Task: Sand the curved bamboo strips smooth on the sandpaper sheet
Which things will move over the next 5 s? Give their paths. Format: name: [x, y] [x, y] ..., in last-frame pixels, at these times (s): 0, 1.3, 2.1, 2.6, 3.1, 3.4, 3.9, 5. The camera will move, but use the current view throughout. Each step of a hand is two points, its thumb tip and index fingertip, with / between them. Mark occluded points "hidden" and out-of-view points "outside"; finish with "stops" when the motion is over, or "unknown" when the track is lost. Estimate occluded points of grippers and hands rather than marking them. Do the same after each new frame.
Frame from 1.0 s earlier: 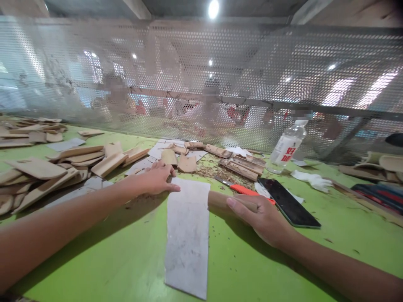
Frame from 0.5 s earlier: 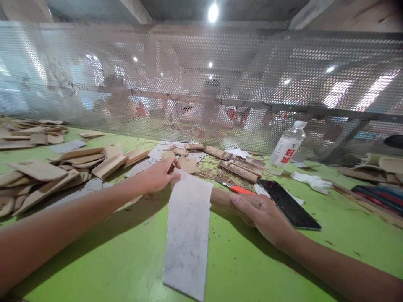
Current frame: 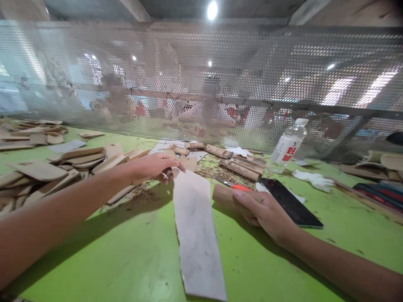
long gray sandpaper sheet: [197, 228] [214, 209] [208, 197] [209, 205] [217, 196] [213, 201] [217, 194] [178, 242]
curved bamboo strip: [235, 200] [241, 194] [239, 194] [239, 195] [239, 192] [239, 194] [239, 194] [234, 200]
left hand: [179, 166]/[184, 173] [180, 156]/[184, 158] [178, 152]/[182, 154] [179, 155]/[184, 157] [180, 157]/[185, 160] [180, 157]/[186, 159] [180, 157]/[186, 160] [195, 236]/[205, 198]
right hand: [234, 192]/[250, 213] [237, 184]/[249, 202] [237, 183]/[249, 201] [236, 184]/[249, 202] [237, 184]/[244, 203] [237, 183]/[248, 201] [237, 184]/[249, 202] [230, 200]/[226, 209]

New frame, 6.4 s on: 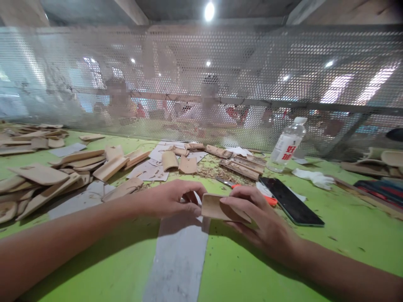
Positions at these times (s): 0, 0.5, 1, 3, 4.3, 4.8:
curved bamboo strip: [225, 208] [224, 211] [223, 207] [232, 196] [225, 241] [221, 230]
left hand: [203, 211]/[204, 207] [210, 205]/[202, 214] [207, 195]/[198, 206] unknown
right hand: [232, 217]/[222, 205] [230, 219]/[221, 207] [228, 220]/[221, 195] [235, 208]/[227, 205] [224, 233]/[217, 240] [219, 230]/[216, 240]

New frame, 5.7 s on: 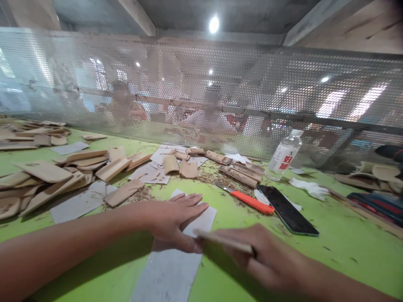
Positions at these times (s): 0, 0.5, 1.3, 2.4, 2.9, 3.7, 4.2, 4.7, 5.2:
curved bamboo strip: [224, 242] [225, 226] [226, 204] [216, 229] [219, 231] [217, 242] [221, 238] [224, 213] [222, 210]

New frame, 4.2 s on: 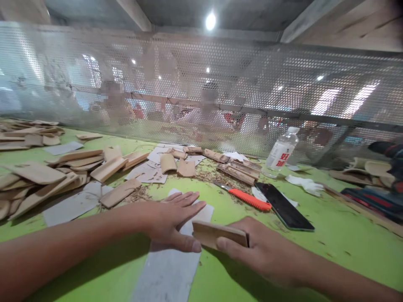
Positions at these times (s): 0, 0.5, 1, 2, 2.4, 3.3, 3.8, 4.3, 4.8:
curved bamboo strip: [220, 237] [223, 211] [221, 208] [223, 223] [224, 256] [226, 204] [226, 222] stops
left hand: [201, 254]/[202, 202] [201, 255]/[204, 207] [202, 255]/[207, 208] [200, 255]/[202, 202] [199, 255]/[202, 202] [219, 207]/[213, 209] [215, 210]/[201, 220] [214, 210]/[204, 221] [220, 211]/[217, 222]
right hand: [218, 229]/[234, 243] [221, 214]/[229, 226] [227, 218]/[230, 229] [222, 241]/[224, 252] [225, 249]/[224, 256] [229, 212]/[223, 234] [216, 238]/[213, 259] [218, 239]/[217, 261] [235, 223]/[215, 250]

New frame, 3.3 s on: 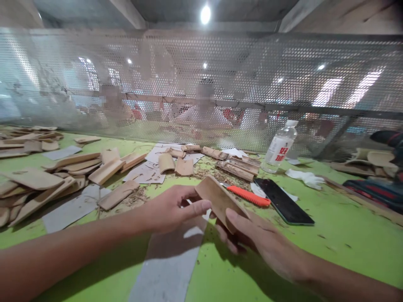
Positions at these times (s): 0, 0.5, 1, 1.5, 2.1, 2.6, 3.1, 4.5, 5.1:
long gray sandpaper sheet: [173, 248] [173, 248] [173, 248] [173, 248] [176, 250] [184, 247] stops
curved bamboo strip: [222, 204] [221, 222] [220, 222] [222, 223] [228, 199] [216, 227] [216, 230] [204, 211] [215, 203]
left hand: [213, 207]/[210, 209] [211, 210]/[196, 221] [209, 211]/[200, 222] [215, 211]/[213, 222] [183, 285]/[203, 204] [197, 276]/[202, 204] [196, 275]/[200, 204] [189, 265]/[194, 193] [188, 268]/[192, 190]
right hand: [224, 212]/[219, 234] [211, 239]/[210, 259] [212, 240]/[214, 262] [229, 223]/[211, 250] [220, 213]/[220, 193] [211, 230]/[199, 214] [214, 231]/[201, 220] [201, 213]/[192, 216] [207, 208]/[200, 207]

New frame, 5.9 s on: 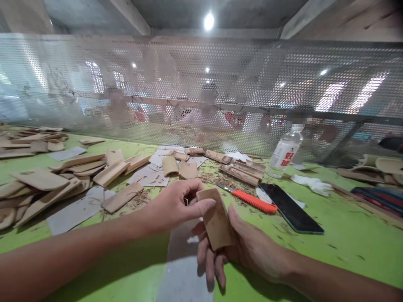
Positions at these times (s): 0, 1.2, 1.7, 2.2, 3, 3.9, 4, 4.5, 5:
long gray sandpaper sheet: [189, 251] [189, 251] [189, 251] [189, 251] [191, 248] [192, 249] [191, 248] [183, 241] [184, 241]
curved bamboo strip: [215, 218] [211, 215] [215, 220] [224, 228] [224, 213] [220, 223] [222, 220] [222, 226] [224, 223]
left hand: [216, 203]/[202, 208] [213, 203]/[205, 202] [221, 216]/[206, 210] [225, 223]/[206, 220] [191, 273]/[201, 204] [195, 286]/[197, 205] [192, 284]/[196, 204] [200, 296]/[206, 212] [197, 296]/[204, 212]
right hand: [222, 201]/[192, 237] [220, 203]/[193, 235] [220, 204]/[202, 239] [219, 208]/[212, 241] [216, 211]/[212, 206] [216, 223]/[205, 211] [218, 218]/[208, 207] [219, 233]/[207, 226] [219, 241]/[205, 236]

